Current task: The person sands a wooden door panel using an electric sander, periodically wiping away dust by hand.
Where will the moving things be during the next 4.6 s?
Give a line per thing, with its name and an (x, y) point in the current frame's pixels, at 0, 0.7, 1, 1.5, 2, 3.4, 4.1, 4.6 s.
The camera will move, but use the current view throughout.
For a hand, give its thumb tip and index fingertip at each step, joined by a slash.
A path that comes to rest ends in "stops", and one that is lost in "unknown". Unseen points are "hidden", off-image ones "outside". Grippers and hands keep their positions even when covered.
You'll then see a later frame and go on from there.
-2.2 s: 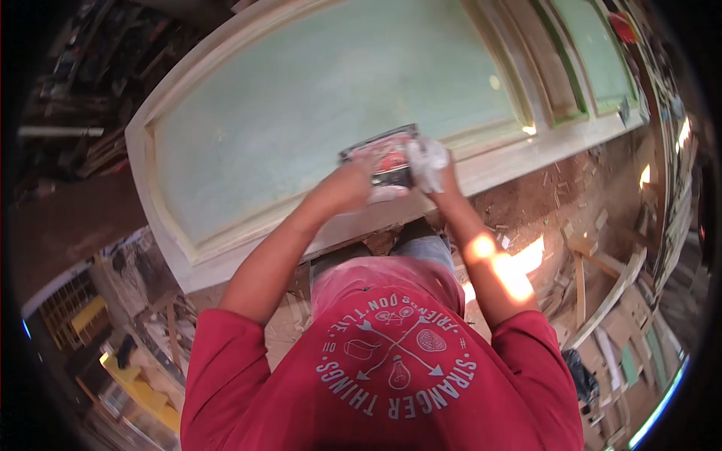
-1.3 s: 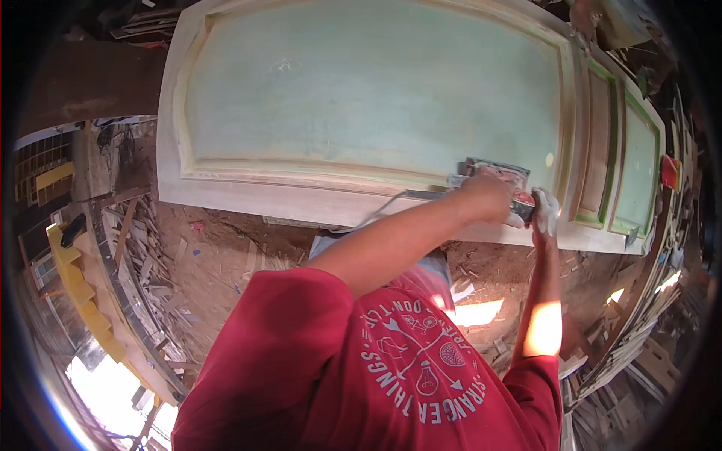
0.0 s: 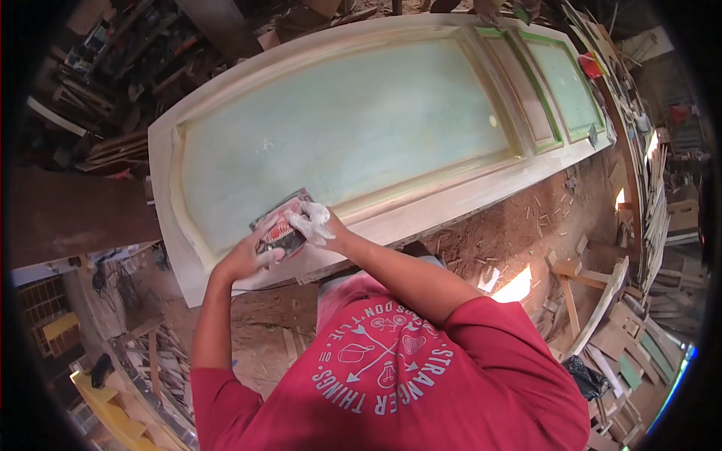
red and black electric sander: (283, 227) (369, 240) (372, 259) (329, 274) (291, 184) (285, 183) stops
left hand: (283, 253)/(278, 220) (387, 266)/(362, 240) (398, 277)/(368, 261) (349, 286)/(321, 279) (297, 187)/(274, 178) (393, 126)/(374, 94) stops
right hand: (287, 213)/(292, 218) (411, 206)/(404, 196) (480, 158)/(486, 141) (398, 135)/(420, 104) (363, 71)/(393, 47) (435, 71)/(458, 53) (425, 57)/(450, 43) (459, 131)/(480, 115)

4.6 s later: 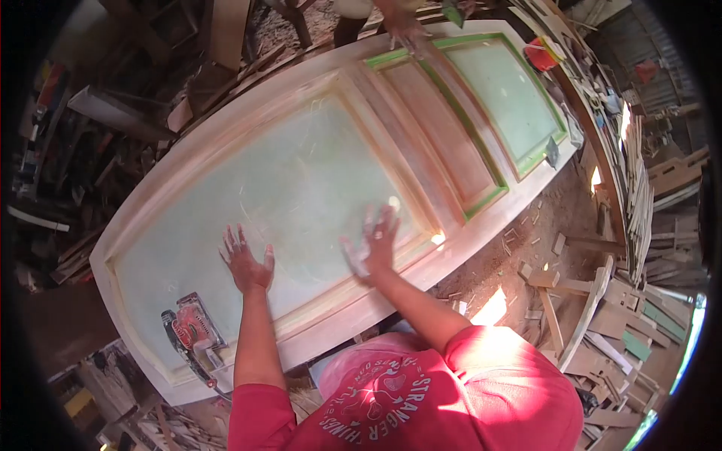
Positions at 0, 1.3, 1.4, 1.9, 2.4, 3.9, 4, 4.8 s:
left hand: (268, 249)/(238, 224) (298, 311)/(263, 290) (312, 301)/(280, 275) (279, 209)/(250, 185) (299, 254)/(270, 232) (357, 278)/(353, 251) (310, 274)/(291, 254) (182, 343)/(166, 346)
right hand: (343, 239)/(372, 207) (372, 263)/(383, 229) stops

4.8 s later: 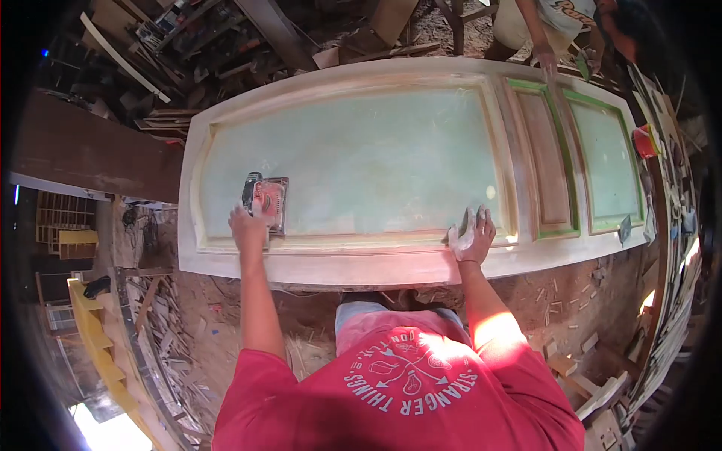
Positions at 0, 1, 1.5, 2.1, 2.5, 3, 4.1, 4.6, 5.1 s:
red and black electric sander: (265, 204) (265, 203) (290, 179) (391, 144) (374, 144) (299, 166) (325, 163) (307, 168) (412, 161)
left hand: (254, 201)/(235, 198) (247, 210)/(246, 194) (294, 168)/(277, 164) (408, 148)/(402, 125) (389, 148)/(384, 124) (310, 164)/(299, 144) (337, 163)/(321, 142) (315, 163)/(301, 150) (427, 168)/(419, 145)

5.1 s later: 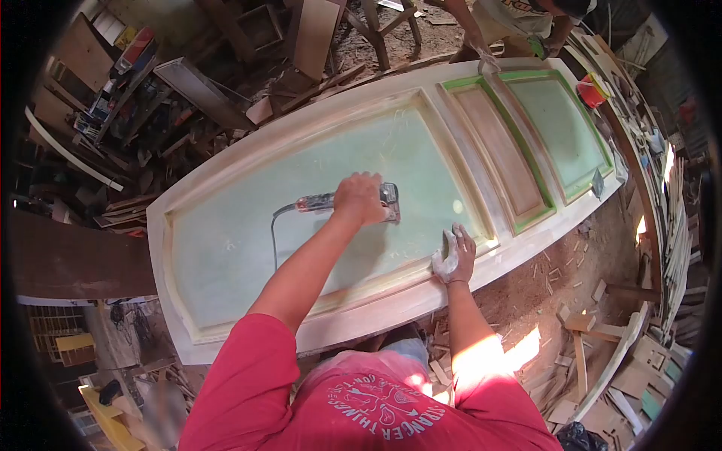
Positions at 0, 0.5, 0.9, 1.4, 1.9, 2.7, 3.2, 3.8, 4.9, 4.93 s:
red and black electric sander: (371, 202) (290, 221) (258, 238) (348, 206) (323, 219) (294, 226) (360, 218) (262, 233) (330, 219) (321, 220)
left hand: (389, 209)/(374, 187) (302, 220)/(281, 204) (263, 235)/(247, 223) (363, 210)/(348, 190) (339, 221)/(319, 202) (305, 221)/(282, 212) (374, 225)/(361, 204) (267, 225)/(248, 215) (347, 226)/(330, 206) (339, 226)/(320, 208)

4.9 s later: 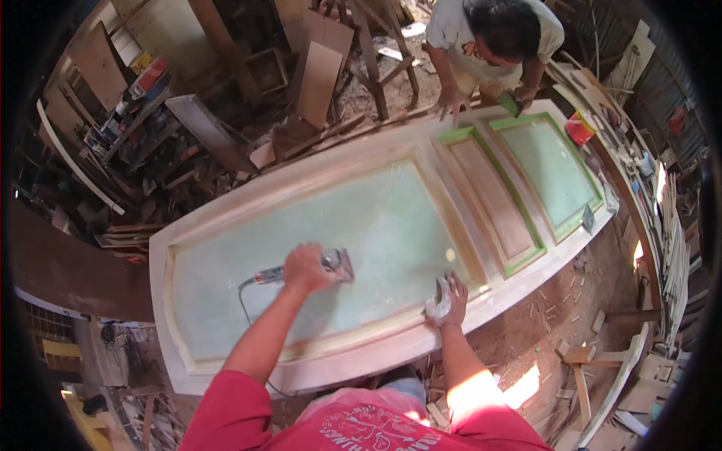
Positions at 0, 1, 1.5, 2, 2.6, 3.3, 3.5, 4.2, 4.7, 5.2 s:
red and black electric sander: (322, 267) (329, 256) (344, 259) (250, 300) (321, 252) (313, 262) (262, 281) (317, 280) (395, 268) (379, 238)
left hand: (339, 273)/(321, 256) (341, 262)/(329, 242) (354, 267)/(348, 246) (258, 304)/(246, 288) (339, 250)/(326, 234) (328, 253)/(305, 247) (264, 268)/(245, 267) (333, 271)/(306, 263) (396, 248)/(397, 248) (342, 268)/(318, 247)
right hand: (431, 299)/(439, 280) (431, 297)/(439, 277) (433, 298)/(438, 277) (433, 298)/(439, 277) (433, 298)/(440, 278) (431, 298)/(438, 278) (431, 298)/(438, 278) (430, 298)/(438, 278) (386, 255)/(409, 239) (370, 236)/(384, 205)

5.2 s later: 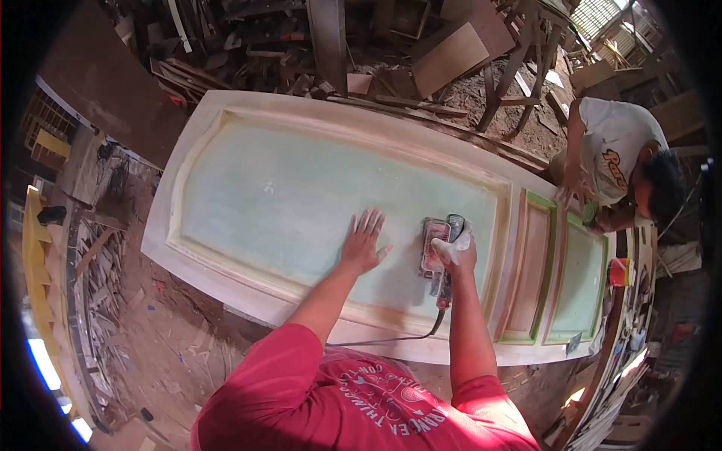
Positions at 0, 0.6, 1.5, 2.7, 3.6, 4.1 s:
red and black electric sander: (442, 247) (418, 206) (408, 233) (430, 232) (380, 211) (395, 222)
left hand: (390, 246)/(382, 213) (391, 261)/(390, 229) (385, 254)/(375, 219) (420, 234)/(418, 213) (364, 212)/(357, 195) (384, 223)/(375, 204)
right hand: (438, 240)/(465, 223) (412, 198)/(433, 188) (399, 237)/(412, 207) (421, 245)/(426, 219) (384, 207)/(380, 199) (402, 219)/(398, 212)

